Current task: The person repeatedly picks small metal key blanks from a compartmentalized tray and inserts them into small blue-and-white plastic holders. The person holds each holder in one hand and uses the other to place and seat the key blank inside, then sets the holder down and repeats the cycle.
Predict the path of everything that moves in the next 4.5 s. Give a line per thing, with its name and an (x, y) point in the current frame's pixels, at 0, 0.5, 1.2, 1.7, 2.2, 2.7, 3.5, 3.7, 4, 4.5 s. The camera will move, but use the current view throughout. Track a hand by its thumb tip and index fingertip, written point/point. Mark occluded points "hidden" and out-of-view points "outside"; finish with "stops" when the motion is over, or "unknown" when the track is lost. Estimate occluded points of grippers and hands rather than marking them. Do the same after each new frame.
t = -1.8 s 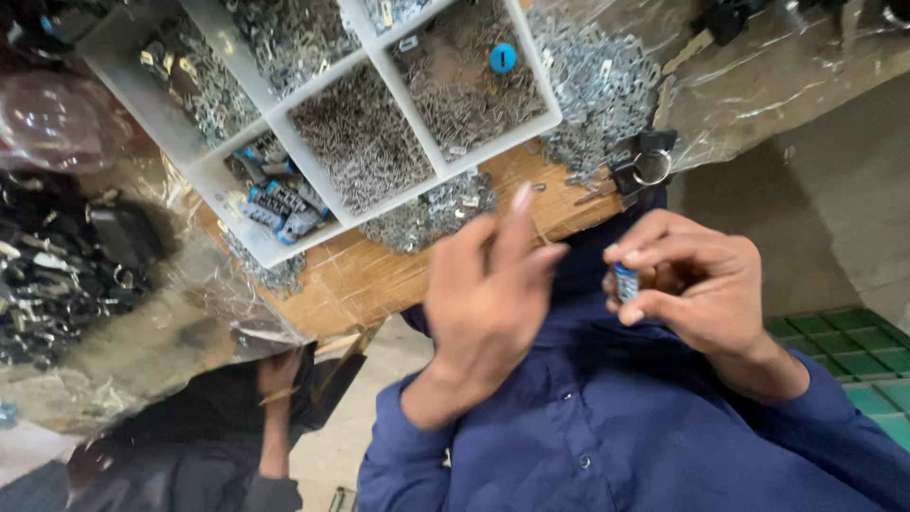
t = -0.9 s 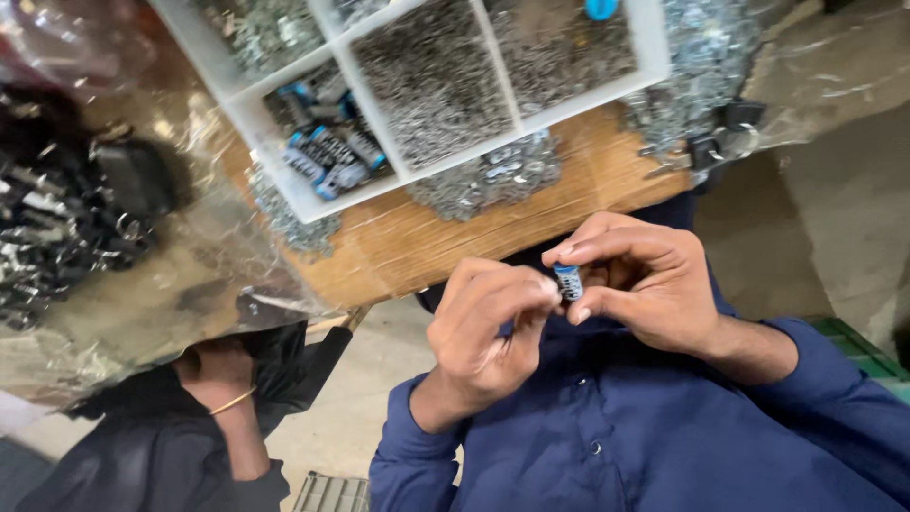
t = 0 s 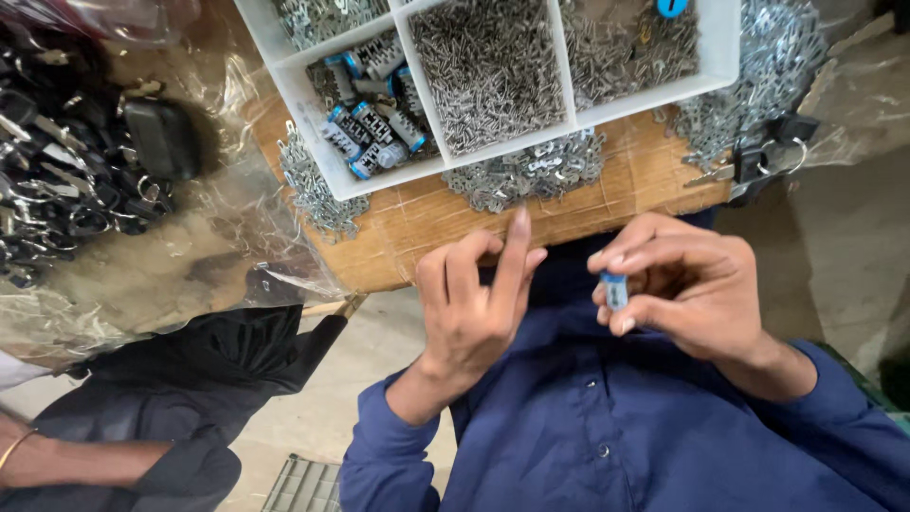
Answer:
grey lock cylinder with blue cap: (616, 289) (591, 277) (808, 189) (488, 255) hidden hidden hidden hidden hidden hidden
black-headed keys on a ring: (769, 149) (769, 149) (594, 234) (401, 287) hidden hidden hidden hidden hidden hidden
grey lock cylinder with blue cap: hidden hidden hidden hidden hidden hidden (475, 154) (583, 26) (561, 39) (549, 37)
left hand: (529, 253)/(515, 217) (561, 314)/(594, 289) (678, 236)/(653, 203) (415, 269)/(412, 252) (313, 199)/(288, 161) (413, 94)/(386, 57) (468, 151)/(434, 128) (499, 138)/(480, 105) (487, 91)/(479, 75) (474, 66)/(464, 36)
right hand: (616, 309)/(616, 265) (595, 296)/(588, 257) (823, 196)/(820, 191) (496, 248)/(487, 235) (600, 275)/(589, 136) (556, 110)/(547, 80) (541, 136)/(516, 97) (590, 17)/outside (580, 25)/outside (551, 85)/outside

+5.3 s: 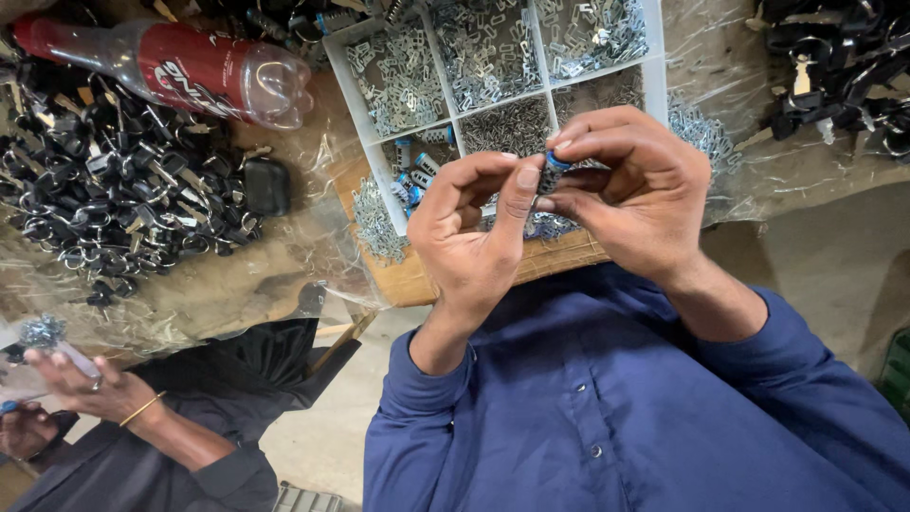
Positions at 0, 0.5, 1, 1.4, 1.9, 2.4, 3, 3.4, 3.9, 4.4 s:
grey lock cylinder with blue cap: (555, 166) (552, 172) (549, 174) (548, 171) (559, 146) (556, 150) (548, 167) (562, 143) (553, 158) (558, 143)
left hand: (529, 176)/(513, 161) (530, 176)/(514, 164) (529, 174)/(512, 165) (529, 179)/(513, 175) (526, 159)/(517, 150) (530, 174)/(519, 156) (533, 180)/(520, 166) (522, 152)/(516, 143) (538, 169)/(530, 158) (524, 157)/(514, 148)
right hand: (552, 188)/(567, 151) (545, 191)/(566, 161) (542, 189)/(564, 164) (541, 192)/(557, 166) (558, 168)/(568, 118) (559, 171)/(566, 128) (556, 176)/(556, 150) (563, 170)/(571, 116) (550, 173)/(557, 141) (556, 167)/(568, 124)

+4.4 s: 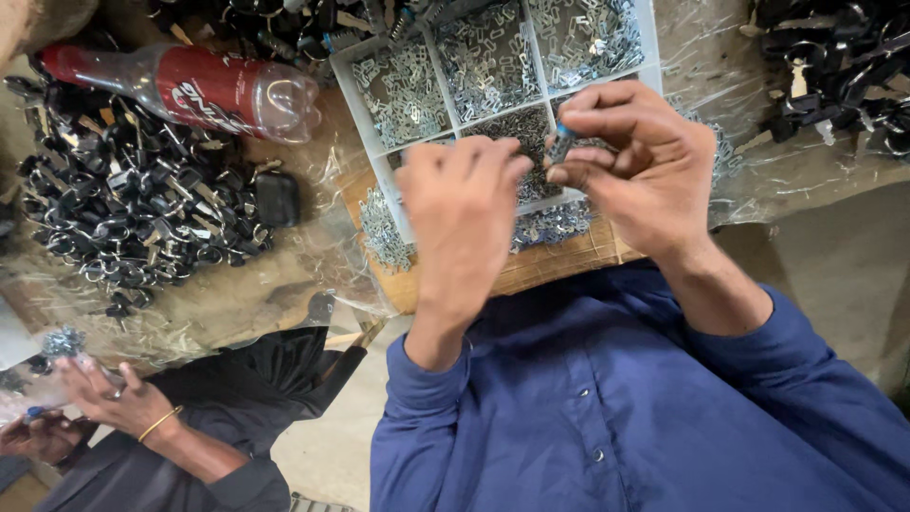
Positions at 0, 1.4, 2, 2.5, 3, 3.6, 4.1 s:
grey lock cylinder with blue cap: (560, 145) (555, 146) (553, 144) (559, 147) (562, 138) (559, 141) (575, 134)
left hand: (527, 158)/(518, 149) (527, 162)/(515, 146) (526, 161)/(519, 141) (541, 160)/(522, 146) (527, 157)/(519, 139) (531, 155)/(521, 140) (534, 220)/(532, 205)
right hand: (559, 168)/(570, 126) (558, 164)/(566, 128) (555, 163)/(560, 127) (560, 160)/(571, 132) (563, 160)/(573, 119) (559, 156)/(571, 126) (582, 151)/(592, 117)

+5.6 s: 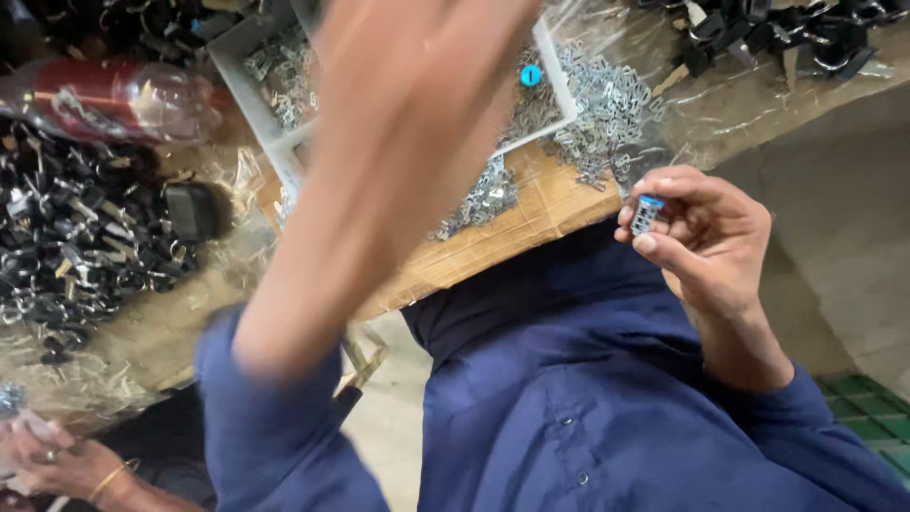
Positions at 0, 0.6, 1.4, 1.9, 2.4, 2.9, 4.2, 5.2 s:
grey lock cylinder with blue cap: (646, 215) (660, 156) (486, 297) (483, 310) (484, 291) (534, 299) (549, 317) (543, 281)
right hand: (640, 240)/(658, 196) (665, 178)/(691, 138) (494, 319)/(481, 288) (490, 324)/(477, 300) (494, 309)/(479, 277) (549, 325)/(537, 287) (563, 338)/(554, 303) (548, 303)/(540, 263)

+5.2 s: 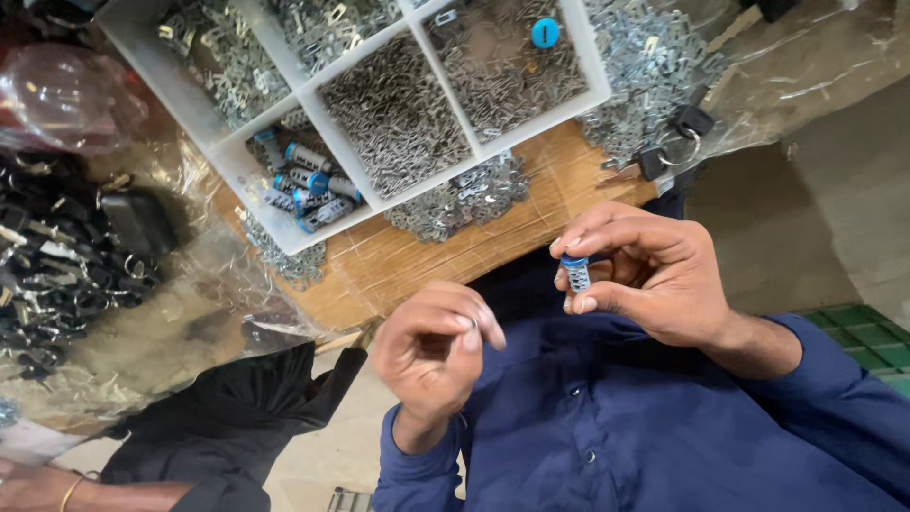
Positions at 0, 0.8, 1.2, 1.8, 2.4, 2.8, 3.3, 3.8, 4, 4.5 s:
grey lock cylinder with blue cap: (576, 273) (567, 281) (629, 267) (626, 288) (544, 276) (557, 292) (540, 281) (545, 280) (548, 282) (662, 260)
left hand: (469, 325)/(456, 319) (551, 293)/(555, 288) (583, 249)/(562, 203) (564, 233)/(552, 201) (520, 316)/(527, 300) (468, 279)/(450, 256) (487, 329)/(478, 330) (521, 307)/(513, 301) (537, 298)/(537, 292) (590, 199)/(570, 153)
right hand: (582, 297)/(573, 253) (574, 298)/(564, 256) (624, 291)/(620, 246) (626, 305)/(624, 262) (551, 301)/(540, 263) (562, 313)/(549, 273) (547, 302)/(534, 260) (554, 299)/(543, 261) (556, 298)/(546, 267) (660, 287)/(663, 246)

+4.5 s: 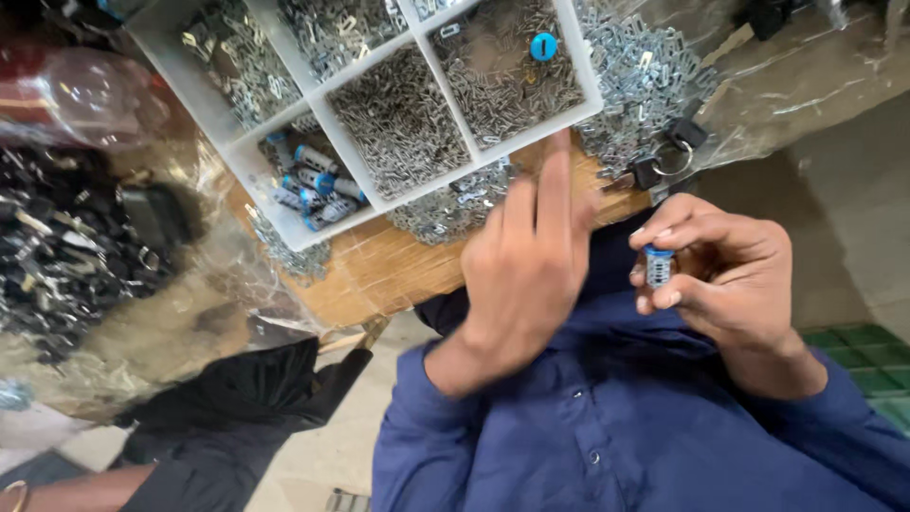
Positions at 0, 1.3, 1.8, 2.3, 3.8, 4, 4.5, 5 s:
grey lock cylinder with blue cap: (658, 266) (580, 341) (760, 215) hidden (412, 282) (412, 280) (433, 307) hidden
black-headed keys on a ring: (668, 154) (668, 154) (606, 247) (376, 377) (387, 307) (385, 301) hidden hidden
left hand: (586, 204)/(565, 158) (576, 326)/(558, 293) (572, 259)/(544, 230) (381, 361)/(348, 360) (378, 308)/(380, 302) (381, 298)/(382, 296) (425, 325)/(377, 285) (336, 210)/(320, 192)
right hand: (657, 293)/(659, 251) (595, 347)/(577, 320) (774, 214)/(768, 195) (393, 315)/(350, 310) (417, 267)/(413, 257) (417, 271)/(411, 258) (454, 289)/(434, 263) (491, 225)/(485, 185)

